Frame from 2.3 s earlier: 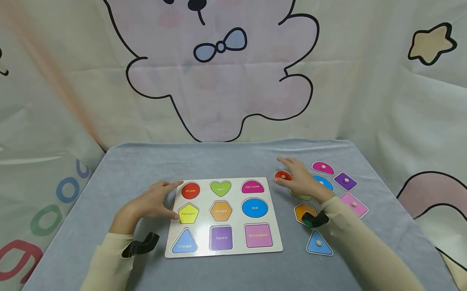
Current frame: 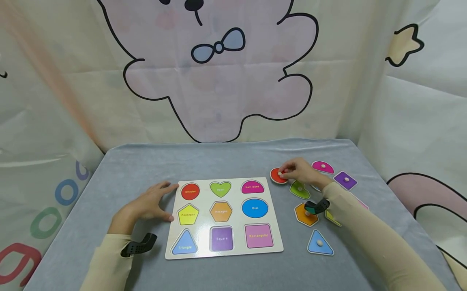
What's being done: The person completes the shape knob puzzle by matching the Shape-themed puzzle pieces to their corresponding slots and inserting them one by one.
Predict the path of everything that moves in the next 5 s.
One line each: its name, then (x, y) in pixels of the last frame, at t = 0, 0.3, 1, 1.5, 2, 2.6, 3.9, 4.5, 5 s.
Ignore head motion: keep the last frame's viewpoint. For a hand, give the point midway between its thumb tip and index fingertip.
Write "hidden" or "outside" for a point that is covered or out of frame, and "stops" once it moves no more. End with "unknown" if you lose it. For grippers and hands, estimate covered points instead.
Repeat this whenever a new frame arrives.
red circle puzzle piece: (279, 175) (273, 176) (257, 180) (248, 181) (240, 182) (234, 181) (211, 183) (205, 183) (198, 186)
right hand: (283, 176) (277, 176) (260, 181) (251, 182) (243, 183) (238, 182) (213, 184) (207, 184) (201, 187)

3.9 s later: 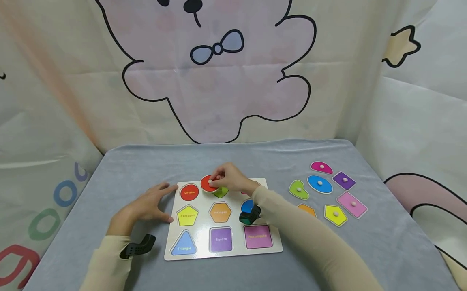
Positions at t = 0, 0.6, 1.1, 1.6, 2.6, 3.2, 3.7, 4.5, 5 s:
red circle puzzle piece: (210, 184) (204, 184) (198, 186) (190, 191) stops
right hand: (212, 184) (206, 184) (200, 187) (192, 192) (190, 192) (188, 193) (188, 190) (199, 181) (211, 182)

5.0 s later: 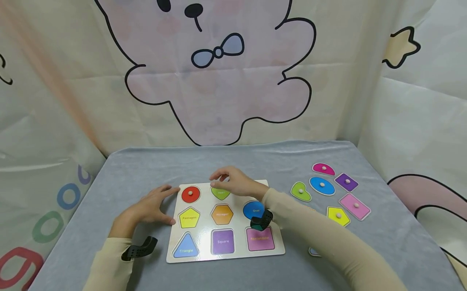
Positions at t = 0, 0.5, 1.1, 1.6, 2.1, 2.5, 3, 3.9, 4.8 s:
green heart puzzle piece: (301, 192) (301, 192) (301, 192) (301, 192) (301, 192) (301, 192) (301, 192) (301, 192) (292, 188)
right hand: (213, 184) (222, 187) (245, 186) (261, 185) (278, 177) (291, 178) (299, 188) (305, 193) (297, 188)

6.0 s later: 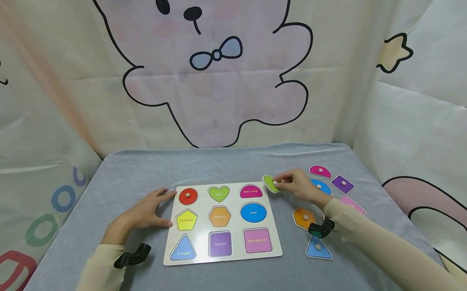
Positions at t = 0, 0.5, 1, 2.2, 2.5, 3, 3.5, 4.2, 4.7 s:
green heart puzzle piece: (271, 184) (264, 184) (254, 180) (226, 179) (223, 181) (218, 188) (217, 192) stops
right hand: (278, 185) (271, 185) (260, 181) (231, 179) (228, 181) (222, 188) (220, 192) stops

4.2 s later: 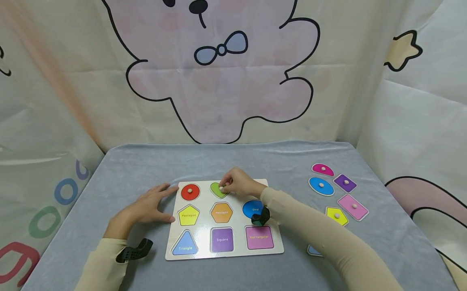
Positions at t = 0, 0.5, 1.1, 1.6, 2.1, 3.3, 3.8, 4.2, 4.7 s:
right hand: (222, 191) (222, 191) (230, 182) (240, 178) (256, 177) (292, 164) (309, 161) (322, 161) (326, 168)

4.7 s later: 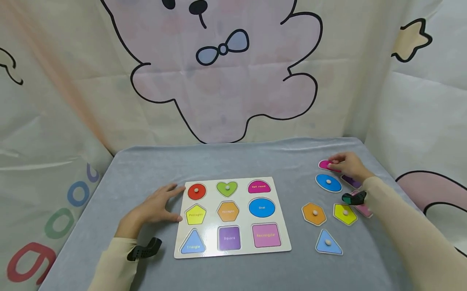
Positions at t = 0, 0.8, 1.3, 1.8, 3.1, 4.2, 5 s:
magenta semicircle puzzle piece: (329, 166) (329, 166) (325, 165) (321, 165) (303, 166) (283, 171) (267, 181)
right hand: (333, 165) (334, 167) (331, 166) (327, 166) (308, 167) (288, 172) (271, 183)

